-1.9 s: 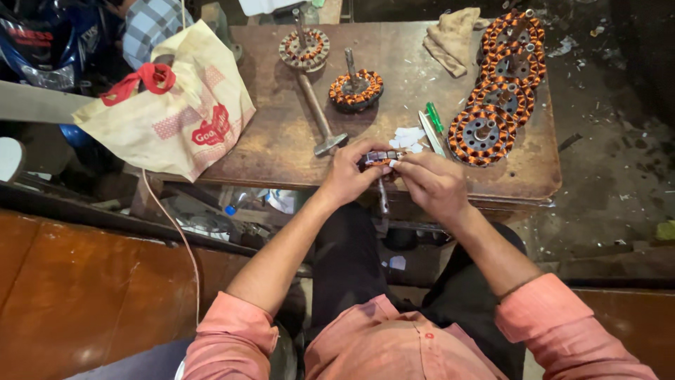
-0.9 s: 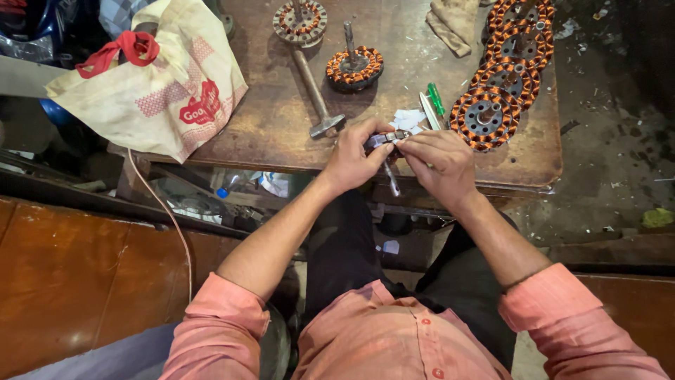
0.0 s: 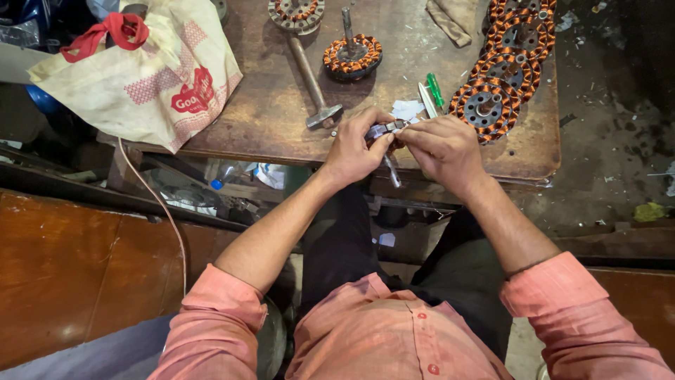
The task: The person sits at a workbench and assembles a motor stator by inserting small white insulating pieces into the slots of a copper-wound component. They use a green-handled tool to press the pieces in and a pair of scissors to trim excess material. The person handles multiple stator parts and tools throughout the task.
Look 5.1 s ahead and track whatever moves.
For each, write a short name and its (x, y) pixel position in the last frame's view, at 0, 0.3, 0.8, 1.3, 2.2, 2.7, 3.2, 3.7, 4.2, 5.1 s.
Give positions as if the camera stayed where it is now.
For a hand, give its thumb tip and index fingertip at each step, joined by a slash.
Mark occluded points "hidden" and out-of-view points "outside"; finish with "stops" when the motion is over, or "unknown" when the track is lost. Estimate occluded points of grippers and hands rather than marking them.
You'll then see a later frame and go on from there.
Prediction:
copper-wound stator with shaft: (384, 133) (385, 132) (385, 132) (387, 131) (391, 134) (397, 148) (407, 144) (408, 144) (406, 146) (397, 146)
green-handled screwdriver: (435, 91) (435, 91) (435, 91) (435, 91) (435, 91) (435, 91) (441, 93) (434, 87) (456, 103) (491, 112)
left hand: (389, 135)/(390, 121) (390, 136)/(389, 120) (393, 133)/(392, 115) (394, 133)/(394, 117) (390, 129)/(387, 105) (402, 164)/(395, 116) (412, 166)/(406, 110) (408, 158)/(407, 120) (405, 154)/(393, 112) (402, 153)/(399, 127)
right hand: (406, 143)/(400, 134) (404, 143)/(398, 132) (407, 134)/(410, 123) (404, 132)/(407, 123) (433, 131)/(436, 122) (441, 126)/(442, 125) (438, 121)/(439, 121) (438, 105)/(440, 102) (452, 111)/(461, 103) (430, 132)/(449, 117)

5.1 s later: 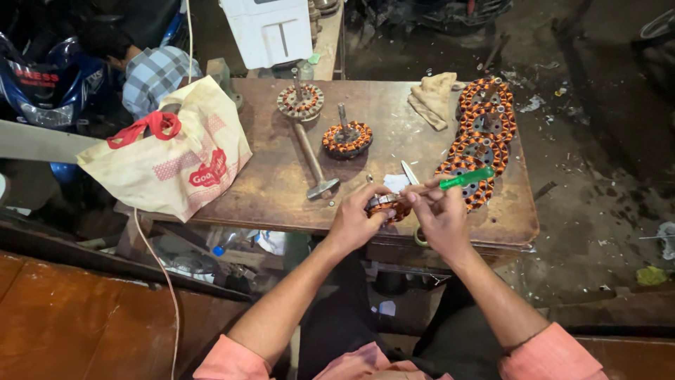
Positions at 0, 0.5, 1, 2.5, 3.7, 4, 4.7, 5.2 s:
copper-wound stator with shaft: (387, 207) (384, 204) (382, 208) (367, 209) (378, 206) (382, 203) (381, 205) (383, 213)
green-handled screwdriver: (462, 179) (440, 171) (454, 210) (416, 172) stops
left hand: (391, 213)/(387, 192) (390, 208)/(387, 191) (388, 214)/(387, 193) (367, 216)/(365, 197) (384, 214)/(387, 195) (385, 207)/(387, 192) (386, 208)/(387, 193) (386, 219)/(389, 206)
right hand: (414, 196)/(429, 184) (401, 190)/(411, 184) (407, 205)/(416, 202) (421, 198)/(417, 192) (399, 211)/(398, 205) (402, 210)/(400, 201) (399, 212)/(394, 205) (398, 218)/(403, 194)

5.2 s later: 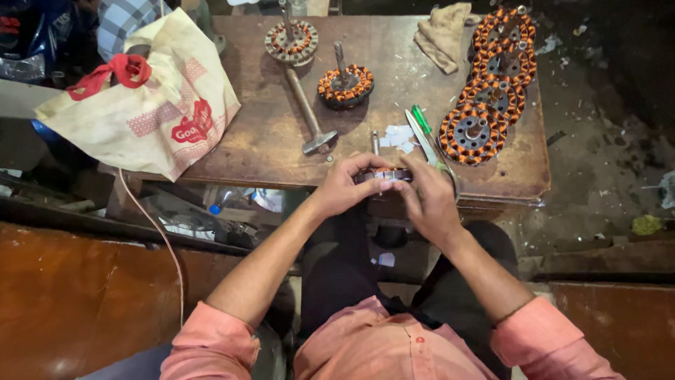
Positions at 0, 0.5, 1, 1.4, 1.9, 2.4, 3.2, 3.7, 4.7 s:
green-handled screwdriver: (422, 121) (422, 121) (422, 121) (422, 121) (422, 121) (406, 128) (497, 142) (478, 142) (482, 138)
left hand: (386, 183)/(390, 168) (384, 202)/(381, 179) (386, 190)/(376, 173) (380, 184)/(378, 172) (371, 180)/(367, 169) (378, 168)/(375, 153) (378, 180)/(371, 164) (389, 176)/(384, 157) (388, 176)/(392, 156)
right hand: (399, 183)/(405, 155) (397, 196)/(395, 170) (394, 191)/(392, 169) (396, 178)/(395, 154) (407, 159)/(406, 147) (414, 140)/(416, 134) (446, 152)/(451, 147) (421, 160)/(435, 150) (425, 157)/(437, 148)

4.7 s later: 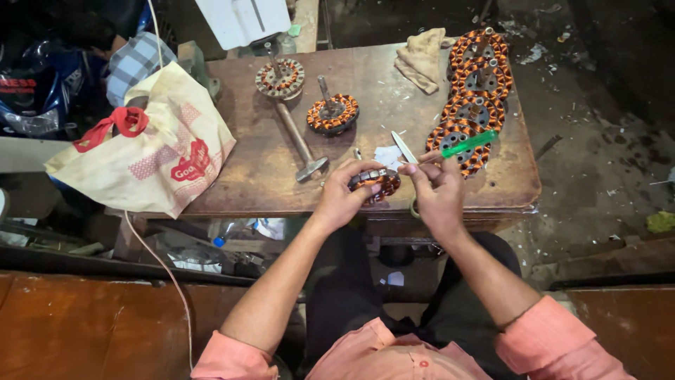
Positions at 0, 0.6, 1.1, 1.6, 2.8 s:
copper-wound stator with shaft: (374, 183) (370, 182) (361, 184) (368, 185) (370, 180)
green-handled screwdriver: (465, 145) (425, 176) (405, 131) stops
left hand: (379, 188)/(381, 169) (374, 188)/(375, 168) (359, 190)/(355, 169) (367, 191)/(367, 171) (375, 184)/(376, 166)
right hand: (412, 167)/(423, 158) (393, 177)/(398, 173) (414, 170)/(412, 157) (401, 170)/(404, 163) (392, 184)/(388, 175)

